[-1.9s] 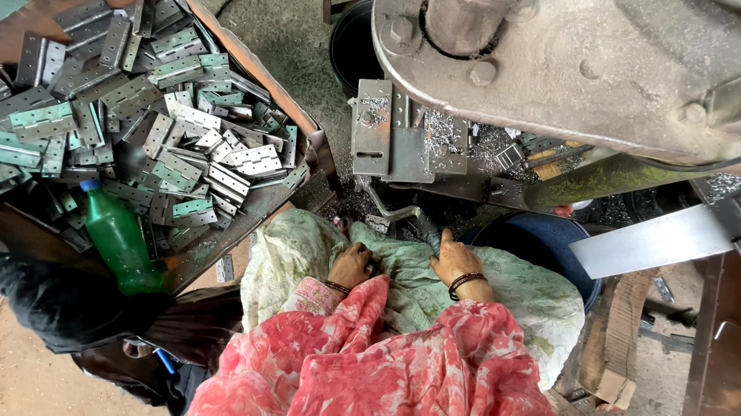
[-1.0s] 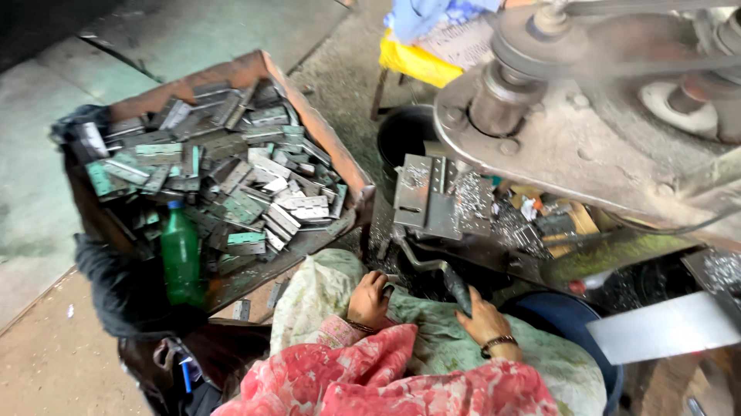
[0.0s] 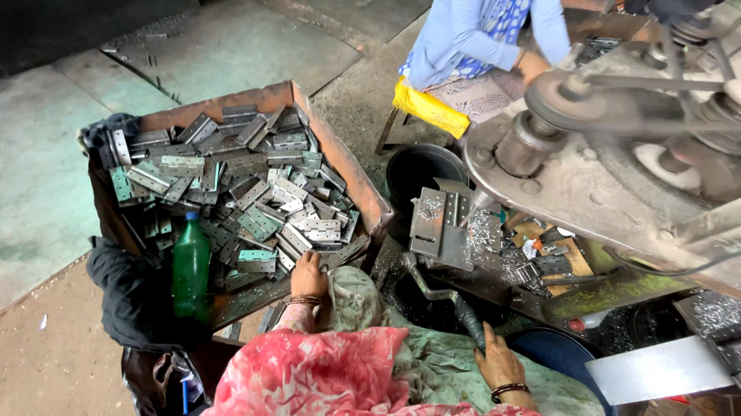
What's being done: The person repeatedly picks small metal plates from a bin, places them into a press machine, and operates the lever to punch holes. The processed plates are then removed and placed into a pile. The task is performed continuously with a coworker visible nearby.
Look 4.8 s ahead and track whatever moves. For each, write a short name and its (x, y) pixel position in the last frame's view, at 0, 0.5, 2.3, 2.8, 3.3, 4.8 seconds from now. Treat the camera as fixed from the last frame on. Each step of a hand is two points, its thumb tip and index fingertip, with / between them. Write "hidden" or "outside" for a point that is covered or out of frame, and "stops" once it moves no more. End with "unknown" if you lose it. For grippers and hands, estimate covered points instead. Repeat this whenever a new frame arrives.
press lever with dark grip: (469, 320) (479, 324) hidden hidden (456, 324) (465, 342)
steel hinge plate: hidden hidden hidden hidden (378, 236) (447, 234)
left hand: (320, 270)/(320, 252) (288, 352)/(282, 349) (323, 220)/(330, 201) unknown

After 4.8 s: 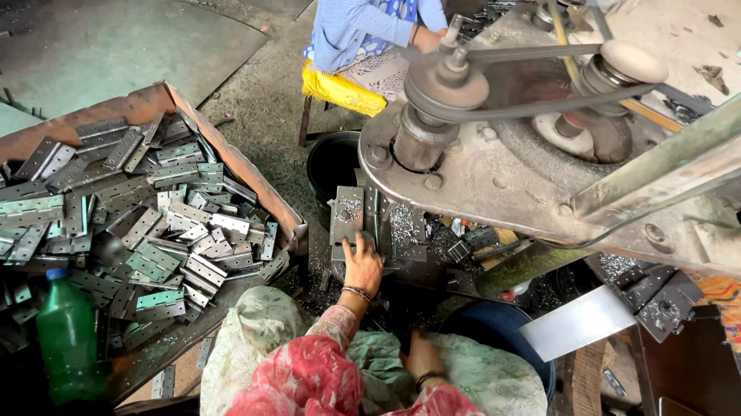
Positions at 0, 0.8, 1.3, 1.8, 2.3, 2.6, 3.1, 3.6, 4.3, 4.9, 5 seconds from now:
press lever with dark grip: (406, 337) (399, 341) (401, 340) (401, 342) (405, 333) (404, 333) (409, 320) (408, 330) (407, 343) stops
steel hinge plate: (370, 232) (364, 225) (369, 212) (373, 204) (371, 208) (374, 253) (372, 252) (385, 252) (376, 234) stops
left hand: (379, 259)/(370, 254) (367, 249)/(369, 237) (368, 237)/(367, 229) (371, 223)/(368, 218) (368, 229)/(366, 221) (372, 277)/(369, 254) (364, 266)/(365, 251) (351, 248)/(348, 220) (379, 261)/(374, 254) stops
right hand: (398, 351)/(412, 328) (394, 354)/(408, 329) (397, 354)/(410, 330) (400, 350)/(408, 331) (402, 349)/(413, 329) (400, 348)/(412, 330) (406, 305)/(416, 287) (403, 272)/(407, 257) (403, 354)/(416, 328) stops

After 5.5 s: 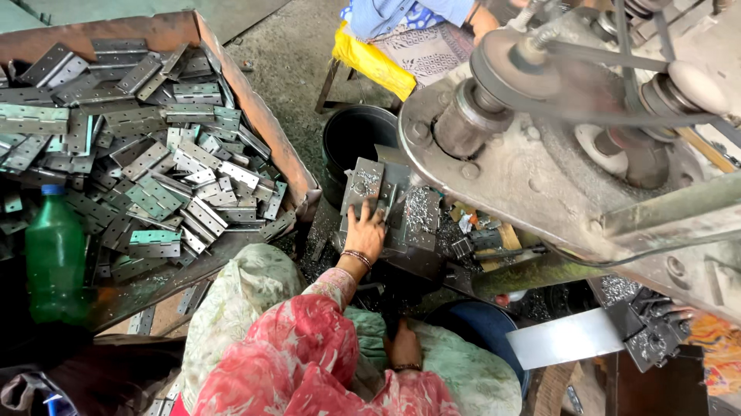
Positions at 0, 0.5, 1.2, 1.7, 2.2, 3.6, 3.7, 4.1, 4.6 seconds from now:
press lever with dark grip: (391, 326) (399, 317) (391, 326) (405, 313) (410, 307) (399, 316) (399, 316) (398, 317) (393, 325)
steel hinge plate: (387, 202) (388, 193) (392, 183) (333, 202) hidden hidden hidden hidden hidden
greenish steel hinge plate: (155, 243) (155, 243) (155, 243) (155, 243) (147, 237) (385, 229) (388, 227) (388, 214) (388, 206)
left hand: (382, 230)/(381, 221) (384, 217)/(381, 212) (388, 206)/(385, 200) (338, 226)/(345, 199) (205, 245)/(178, 231) (381, 257)/(394, 245) (387, 260)/(400, 245) (381, 250)/(387, 240) (381, 238)/(394, 225)
right hand: (385, 331)/(401, 314) (392, 329)/(408, 314) (387, 333)/(403, 317) (398, 327)/(412, 307) (407, 324)/(422, 304) (392, 327)/(409, 306) (391, 328)/(409, 307) (389, 330)/(409, 304) (387, 332)/(404, 314)

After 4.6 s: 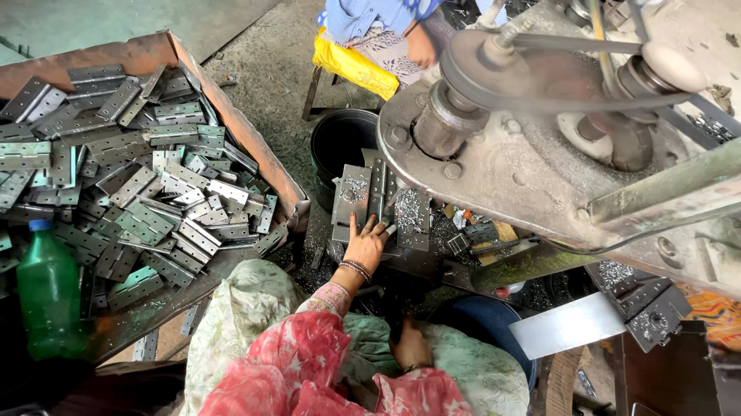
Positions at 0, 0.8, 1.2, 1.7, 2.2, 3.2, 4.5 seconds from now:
greenish steel hinge plate: (380, 210) (377, 207) (374, 201) (378, 194) (382, 187) (380, 242) (383, 232)
left hand: (377, 242)/(389, 228) (375, 232)/(374, 223) (373, 225)/(372, 218) (376, 216)/(373, 209) (376, 204)/(375, 195) (367, 265)/(372, 247) (379, 257)/(374, 248)
right hand: (391, 335)/(407, 315) (387, 334)/(405, 314) (395, 335)/(411, 312) (390, 337)/(404, 314) (385, 339)/(398, 316) (391, 329)/(408, 310) (392, 324)/(406, 291)

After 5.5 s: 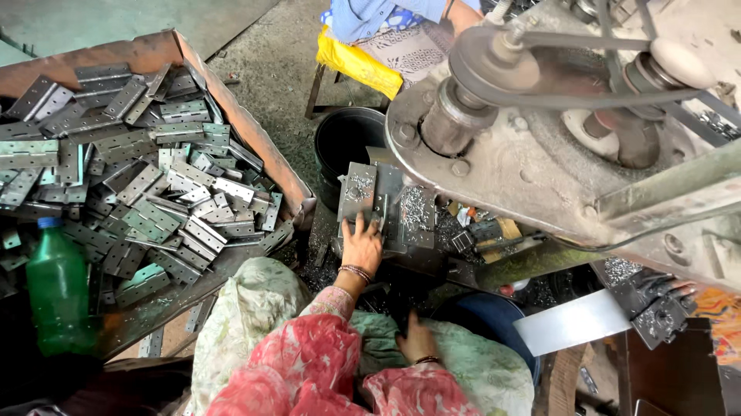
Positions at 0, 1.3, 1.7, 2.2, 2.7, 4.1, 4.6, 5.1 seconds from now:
press lever with dark grip: (403, 322) (406, 316) (397, 323) (398, 321) (415, 305) (410, 315) stops
greenish steel hinge plate: (381, 215) (386, 197) (385, 188) (388, 182) (281, 205) hidden hidden hidden
left hand: (379, 238)/(378, 229) (378, 221)/(378, 213) (380, 217)/(378, 210) (383, 210)/(381, 201) (290, 231)/(288, 206) (360, 232)/(347, 205) (387, 256)/(378, 235) (390, 241)/(382, 238)
right hand: (398, 335)/(414, 307) (399, 331)/(414, 312) (392, 331)/(409, 308) (390, 332)/(407, 308) (412, 325)/(425, 301) (404, 329)/(418, 306) stops

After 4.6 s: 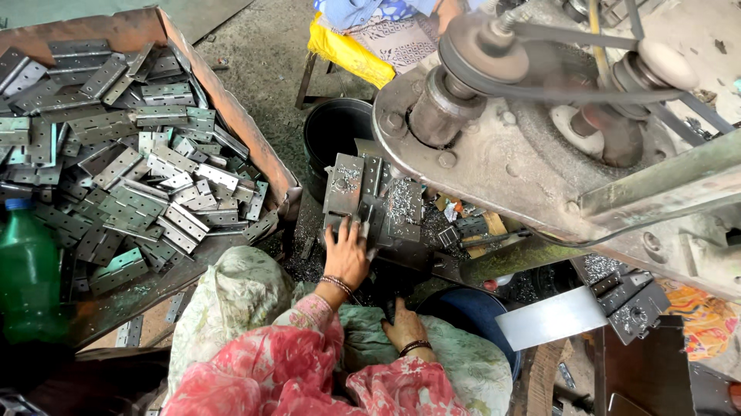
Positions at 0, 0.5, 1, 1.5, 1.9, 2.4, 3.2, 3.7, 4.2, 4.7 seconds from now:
steel hinge plate: (368, 222) (371, 206) (372, 200) (371, 196) (371, 191) (373, 184) (373, 174) (368, 230) (393, 232) (374, 218)
left hand: (370, 248)/(363, 227) (375, 233)/(367, 231) (377, 233)/(368, 228) (369, 223)/(367, 218) (369, 219)/(366, 212) (370, 208)/(366, 206) (371, 197)/(369, 189) (357, 258)/(360, 244) (364, 238)/(365, 228) (365, 237)/(363, 219)
right hand: (383, 322)/(399, 299) (384, 323)/(401, 295) (377, 329)/(394, 304) (382, 327)/(399, 301) (382, 326)/(397, 304) (376, 325)/(392, 307) (383, 322)/(396, 300) (382, 322)/(399, 301) (401, 260)/(408, 250) (383, 255)/(381, 234)

